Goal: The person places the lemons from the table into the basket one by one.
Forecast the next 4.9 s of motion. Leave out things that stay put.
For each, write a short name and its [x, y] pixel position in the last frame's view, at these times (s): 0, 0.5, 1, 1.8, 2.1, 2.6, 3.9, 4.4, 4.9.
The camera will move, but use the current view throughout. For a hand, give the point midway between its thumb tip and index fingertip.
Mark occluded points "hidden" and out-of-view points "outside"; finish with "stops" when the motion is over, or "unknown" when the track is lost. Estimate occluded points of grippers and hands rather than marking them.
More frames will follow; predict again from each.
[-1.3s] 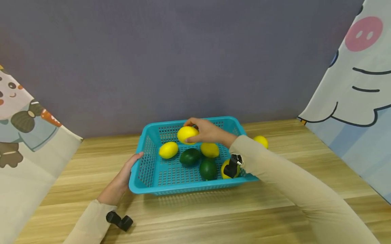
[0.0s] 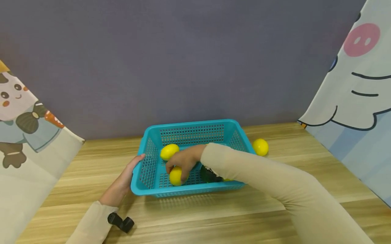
yellow lemon: [178, 176] [179, 177] [186, 177] stops
yellow lemon: [260, 147] [260, 147] [260, 147] [260, 147] [260, 147] [260, 147] [259, 144] [261, 129] [248, 125]
right hand: [176, 181] [178, 182] [182, 182] [206, 141] [242, 121] [264, 127] [258, 141] [261, 125] [248, 120]

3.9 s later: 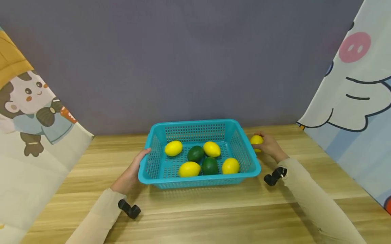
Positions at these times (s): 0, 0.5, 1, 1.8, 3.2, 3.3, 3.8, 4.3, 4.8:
yellow lemon: [257, 142] [259, 128] [247, 124] [228, 116] [188, 136] [187, 138] [187, 144] [187, 148] [186, 150]
right hand: [256, 140] [259, 125] [248, 119] [227, 113] [183, 135] [182, 137] [182, 145] [181, 149] [182, 146]

